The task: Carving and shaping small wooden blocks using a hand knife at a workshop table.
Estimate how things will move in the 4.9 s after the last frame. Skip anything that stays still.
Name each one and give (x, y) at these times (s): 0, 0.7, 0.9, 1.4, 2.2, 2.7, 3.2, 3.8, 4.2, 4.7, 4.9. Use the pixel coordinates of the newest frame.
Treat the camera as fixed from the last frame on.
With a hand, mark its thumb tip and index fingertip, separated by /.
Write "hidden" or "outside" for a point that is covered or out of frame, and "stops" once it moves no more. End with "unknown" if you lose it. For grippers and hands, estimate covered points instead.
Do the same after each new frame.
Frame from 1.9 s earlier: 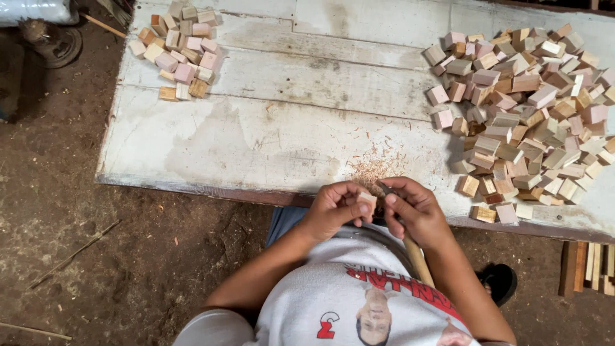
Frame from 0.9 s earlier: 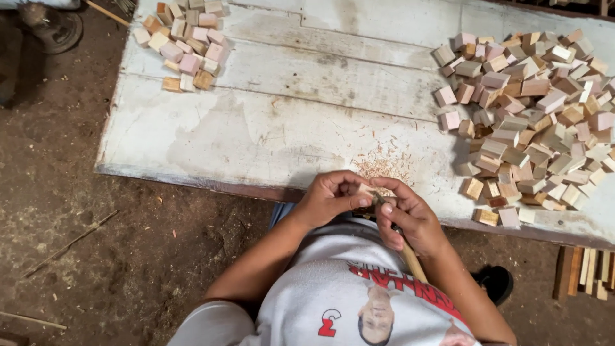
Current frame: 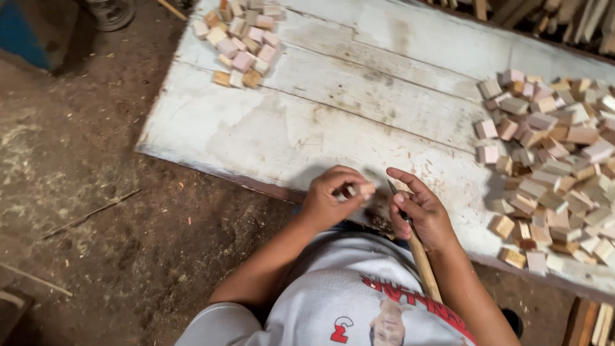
carving knife with long wooden handle: (414, 240) (325, 144) (373, 174) (487, 289) (446, 276) (432, 273) (442, 275) (434, 273) stops
pale peach wooden block: (364, 189) (252, 89) (245, 91) (249, 93) stops
grey-beige wooden block: (490, 88) (490, 88) (490, 88) (498, 84) (405, 200) (412, 209) (415, 213) (404, 210) (409, 221) (409, 210) (408, 209)
left hand: (365, 195)/(362, 183) (256, 102)/(246, 86) (253, 110)/(236, 90) (470, 98)/(511, 83) (405, 212)/(404, 192) (404, 219)/(406, 205) (413, 224)/(408, 211) (406, 217)/(404, 205) (412, 229)/(411, 215) (412, 219)/(409, 205) (410, 216)/(408, 205)
right hand: (396, 197)/(389, 175) (272, 72)/(275, 57) (317, 98)/(315, 79) (495, 249)/(484, 223) (435, 233)/(435, 204) (415, 228)/(415, 203) (433, 224)/(430, 204) (419, 233)/(414, 207) (429, 233)/(423, 214) (423, 235)/(418, 210) (422, 232)/(416, 212)

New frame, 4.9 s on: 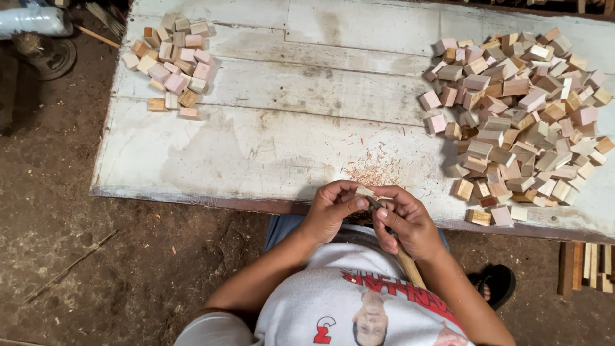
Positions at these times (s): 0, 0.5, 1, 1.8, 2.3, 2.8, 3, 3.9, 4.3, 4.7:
carving knife with long wooden handle: (398, 249) (418, 241) (400, 245) (396, 245) (398, 247) (398, 247) (391, 251) (387, 247) (405, 241) (393, 239)
grey-beige wooden block: (364, 192) (364, 201) (357, 188) (360, 196) (359, 199) (352, 195) (351, 197) (345, 199) (336, 194) (337, 178)
left hand: (367, 199)/(364, 188) (367, 204)/(367, 190) (364, 197)/(362, 182) (365, 208)/(357, 190) (365, 211)/(360, 190) (358, 203)/(359, 183) (358, 209)/(349, 194) (353, 208)/(346, 197) (348, 206)/(347, 185) (346, 188)/(341, 172)
right hand: (378, 212)/(370, 194) (407, 194)/(399, 174) (382, 208)/(372, 184) (376, 209)/(364, 189) (377, 207)/(368, 190) (382, 214)/(373, 186) (371, 217)/(360, 191) (367, 214)/(355, 196) (388, 201)/(379, 176) (378, 206)/(365, 186)

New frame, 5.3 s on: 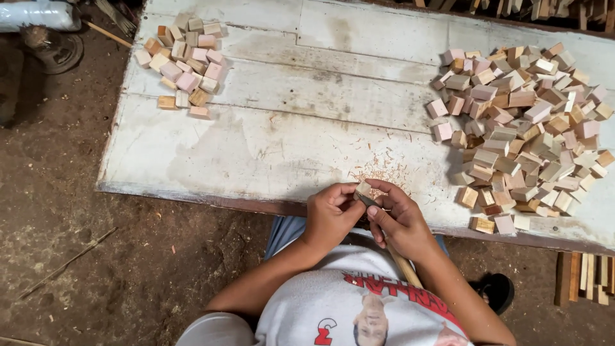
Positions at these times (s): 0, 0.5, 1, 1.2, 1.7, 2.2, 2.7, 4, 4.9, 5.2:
carving knife with long wooden handle: (392, 248) (393, 246) (413, 243) (403, 248) (399, 252) (400, 254) (397, 251) (398, 253) (411, 247) (399, 252)
grey-beige wooden block: (363, 189) (365, 188) (360, 187) (362, 191) (365, 194) (364, 196) (357, 196) (361, 203) (365, 199) (359, 194)
right hand: (372, 209)/(366, 183) (373, 208)/(367, 183) (400, 201)/(389, 182) (386, 211)/(378, 183) (379, 216)/(370, 191) (379, 214)/(369, 195) (379, 212)/(369, 192) (378, 214)/(368, 197) (395, 203)/(386, 178) (378, 216)/(371, 190)

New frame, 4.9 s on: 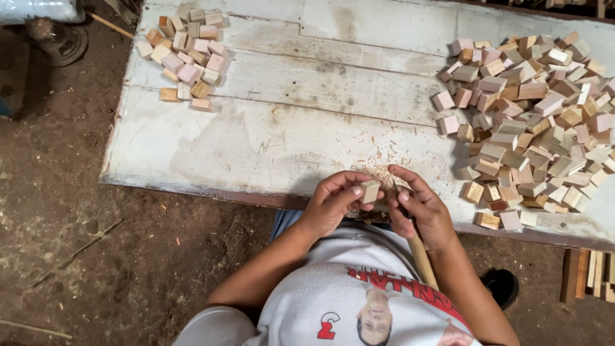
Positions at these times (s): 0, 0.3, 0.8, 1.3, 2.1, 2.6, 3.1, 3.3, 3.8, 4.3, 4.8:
carving knife with long wooden handle: (415, 240) (403, 245) (404, 246) (403, 249) (405, 248) (404, 245) (400, 246) (400, 245) (401, 240) (370, 189) (290, 121)
grey-beige wooden block: (369, 191) (363, 186) (366, 194) (366, 192) (365, 194) (364, 188) (366, 191) (364, 193) (362, 194) (267, 121) (210, 90)
left hand: (364, 189)/(372, 177) (364, 193)/(364, 178) (372, 200)/(368, 185) (371, 197)/(367, 183) (370, 200)/(367, 183) (371, 200)/(366, 178) (367, 197)/(364, 180) (365, 196)/(364, 185) (362, 201)/(360, 180) (266, 129)/(255, 119) (222, 99)/(165, 59)
right hand: (400, 196)/(391, 170) (383, 208)/(375, 182) (385, 208)/(377, 191) (379, 210)/(372, 188) (383, 207)/(373, 192) (383, 206)/(374, 182) (377, 207)/(367, 184) (379, 205)/(369, 187) (379, 198)/(372, 180) (312, 125)/(307, 105) (217, 58)/(222, 50)

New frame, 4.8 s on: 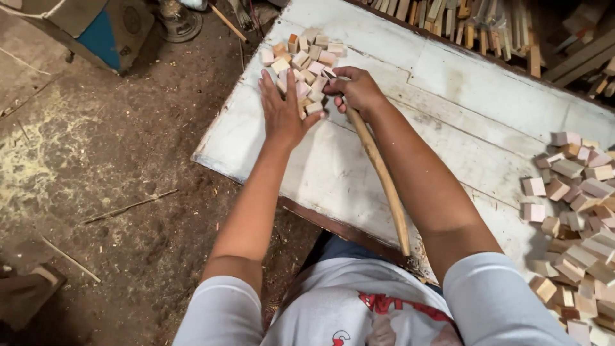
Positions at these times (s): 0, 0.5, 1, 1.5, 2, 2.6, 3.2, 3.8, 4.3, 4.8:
carving knife with long wooden handle: (374, 157) (469, 268) outside (501, 326) (482, 327) (477, 329) (465, 332) (466, 335) (465, 333) (482, 332)
pink wooden block: (534, 212) (534, 212) (537, 206) (467, 241) (462, 264) (449, 268) (456, 264) (452, 263) (455, 263) (447, 261)
left hand: (320, 118)/(287, 70) (395, 145)/(381, 93) (536, 222)/(544, 214) (472, 253)/(472, 229) (467, 280)/(464, 248) (457, 280)/(452, 262) (445, 271)/(443, 260) (443, 272)/(436, 263) (449, 271)/(444, 262) (443, 269)/(440, 251)
right hand: (331, 82)/(334, 74) (445, 196)/(436, 175) (569, 311)/(558, 283) (496, 279)/(492, 253) (476, 279)/(471, 258) (469, 283)/(466, 261) (453, 288)/(457, 255) (451, 285)/(454, 256) (452, 284)/(454, 252) (474, 288)/(471, 258)

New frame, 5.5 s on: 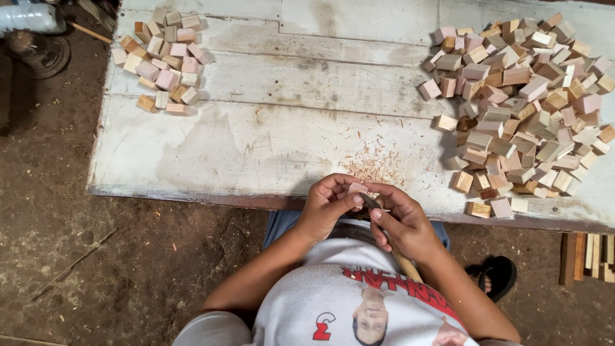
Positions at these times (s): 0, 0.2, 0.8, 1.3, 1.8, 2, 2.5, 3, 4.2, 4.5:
carving knife with long wooden handle: (396, 249) (397, 248) (399, 245) (395, 243) (408, 239) (394, 241) (397, 242) (393, 242) (398, 239) (394, 242)
left hand: (362, 196)/(359, 182) (361, 195)/(357, 182) (361, 195)/(357, 176) (357, 197)/(354, 180) (360, 205)/(357, 184) (357, 195)/(350, 176) (356, 191)/(352, 169) (354, 193)/(352, 174) (349, 185)/(360, 171) (355, 196)/(352, 180)
right hand: (374, 212)/(365, 187) (377, 212)/(367, 191) (378, 210)/(368, 179) (372, 206)/(361, 186) (391, 196)/(381, 174) (370, 208)/(359, 180) (374, 204)/(364, 181) (368, 208)/(359, 177) (379, 196)/(368, 177) (371, 206)/(359, 179)

